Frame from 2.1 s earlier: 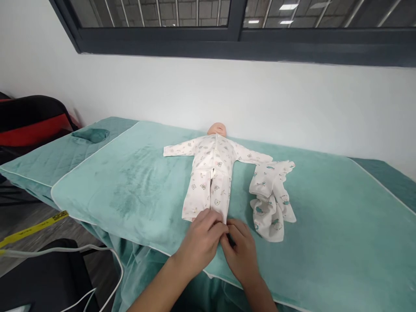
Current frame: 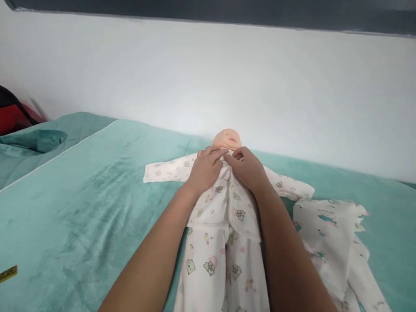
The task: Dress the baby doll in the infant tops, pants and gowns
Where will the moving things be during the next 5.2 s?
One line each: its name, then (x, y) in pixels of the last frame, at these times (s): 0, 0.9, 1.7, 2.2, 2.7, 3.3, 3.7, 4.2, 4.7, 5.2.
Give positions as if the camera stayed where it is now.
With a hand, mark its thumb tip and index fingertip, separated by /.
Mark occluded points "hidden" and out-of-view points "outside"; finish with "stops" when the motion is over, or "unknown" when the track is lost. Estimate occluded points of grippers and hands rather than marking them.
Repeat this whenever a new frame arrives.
left hand: (217, 160)/(230, 151) (219, 159)/(231, 150) (222, 173)/(235, 166) (220, 176)/(235, 164) (219, 177)/(233, 170) (220, 177)/(233, 170) (221, 177)/(235, 173) (226, 186)/(233, 189) (229, 184)/(230, 189) (229, 183)/(232, 187)
right hand: (228, 155)/(234, 160) (238, 150)/(237, 155) (232, 173)/(236, 174) (237, 172)/(238, 175) (240, 169)/(240, 172) (238, 169)/(237, 170) (242, 168)/(243, 172) (232, 188)/(244, 197) (238, 194)/(243, 201) (238, 187)/(237, 190)

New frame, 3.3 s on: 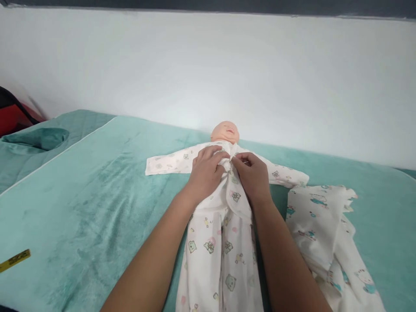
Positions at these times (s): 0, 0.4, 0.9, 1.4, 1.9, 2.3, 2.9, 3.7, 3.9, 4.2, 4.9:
white infant top with bear print: (224, 179) (224, 178) (223, 178) (223, 178) (224, 179) (223, 179) (222, 175) (205, 170) (200, 170) (195, 168) (197, 165)
left hand: (218, 167)/(230, 160) (218, 168)/(232, 163) (223, 176)/(230, 177) (226, 173)/(227, 177) (226, 172)/(229, 176) (231, 174)/(231, 178) (218, 170)/(220, 166) (193, 156)/(191, 149) (186, 155)/(185, 150) (175, 154)/(173, 151) (185, 170)/(191, 152)
right hand: (234, 159)/(234, 161) (238, 159)/(239, 162) (229, 177)/(240, 184) (234, 182)/(239, 188) (234, 176)/(233, 178) (233, 169)/(235, 174) (253, 161)/(260, 169) (252, 161)/(262, 171) (252, 161)/(262, 171) stops

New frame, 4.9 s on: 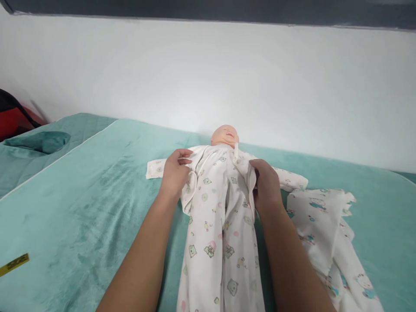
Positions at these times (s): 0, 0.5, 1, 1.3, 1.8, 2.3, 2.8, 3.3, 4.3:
white infant top with bear print: (197, 169) (189, 171) (195, 165) (240, 169) (242, 170) (248, 172) (263, 185) (261, 184) (189, 182)
left hand: (185, 174)/(191, 156) (156, 168)/(153, 152) (183, 161)/(191, 155) (191, 162)/(201, 158) (200, 161)/(209, 156) (209, 163)/(215, 155) (204, 161)/(214, 156) (198, 156)/(199, 152) (186, 153)/(188, 158)
right hand: (250, 165)/(259, 173) (250, 165)/(257, 173) (251, 165)/(258, 173) (250, 165)/(255, 172) (250, 166)/(255, 173) (259, 172)/(260, 178) (299, 201)/(304, 212) (288, 200)/(288, 193) (192, 162)/(193, 161)

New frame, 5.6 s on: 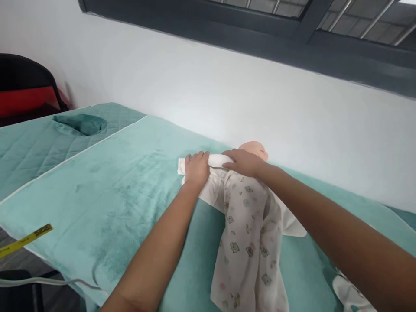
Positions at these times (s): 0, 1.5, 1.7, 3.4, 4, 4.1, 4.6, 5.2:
baby doll: (247, 189) (247, 193) (248, 192) (240, 193) stops
white infant top with bear print: (213, 185) (280, 203) (273, 201) (277, 209) stops
white infant pants with bear print: (250, 238) (250, 238) (250, 238) (241, 234) (242, 242) (241, 247) (242, 257) (243, 277)
left hand: (205, 164)/(210, 156) (214, 169)/(221, 157) (272, 178)/(271, 174) (254, 175)/(240, 161) (251, 182)/(240, 179) (246, 197)/(236, 184) (223, 214)/(220, 210) (224, 267)/(223, 244)
right hand: (225, 165)/(223, 161) (290, 186)/(285, 182) (290, 186)/(287, 181) (268, 180)/(264, 174) (262, 185)/(269, 189) (265, 191)/(273, 197) (272, 223)/(271, 225) (267, 277)/(266, 262)

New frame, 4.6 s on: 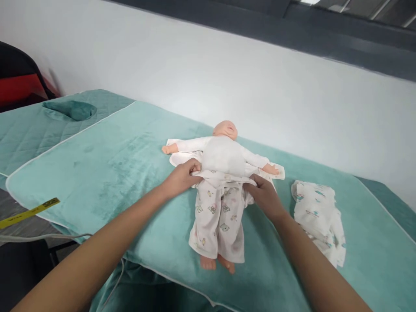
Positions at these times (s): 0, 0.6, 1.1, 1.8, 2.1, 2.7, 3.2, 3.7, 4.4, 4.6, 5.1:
baby doll: (222, 162) (222, 162) (222, 162) (222, 162) (222, 162) (222, 162) (221, 167) (223, 154) (162, 127) stops
white infant top with bear print: (250, 175) (250, 175) (250, 175) (250, 175) (250, 175) (250, 175) (250, 175) (250, 175) (250, 175) (250, 175) (222, 177)
white infant pants with bear print: (219, 212) (220, 226) (219, 227) (220, 254) outside (189, 236) (167, 213) (170, 199) (170, 199) (170, 199) (168, 223)
left hand: (203, 179)/(200, 177) (201, 215)/(202, 201) (197, 213)/(194, 215) (197, 258)/(217, 229) outside (204, 210)/(195, 162) (200, 187)/(200, 173) (223, 152)/(222, 157) (144, 123)/(143, 126) (161, 149)/(166, 142) (196, 185)/(199, 181)
right hand: (244, 185)/(245, 188) (235, 222)/(237, 214) (239, 222)/(240, 217) (239, 263)/(238, 241) outside (205, 156)/(209, 139) (232, 144)/(238, 137) (228, 131)/(223, 137) (185, 114)/(187, 119) (214, 137)/(221, 145) (231, 178)/(237, 183)

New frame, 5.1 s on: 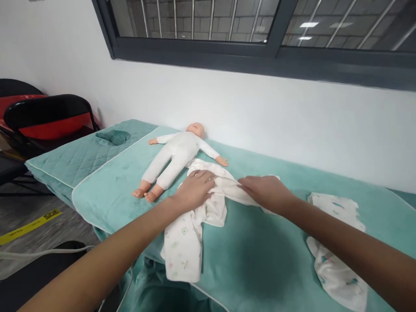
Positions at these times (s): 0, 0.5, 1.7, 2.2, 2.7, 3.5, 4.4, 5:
white infant top with bear print: (234, 188) (242, 190) hidden hidden hidden (97, 299) (97, 299) hidden
white infant pants with bear print: (190, 224) (211, 232) hidden hidden hidden (90, 300) (90, 300) hidden
white infant clothes with teal print: (337, 244) (337, 244) (337, 244) (337, 244) (323, 225) (242, 219) (246, 213) (252, 198)
left hand: (211, 194)/(214, 191) (247, 149)/(242, 145) unknown

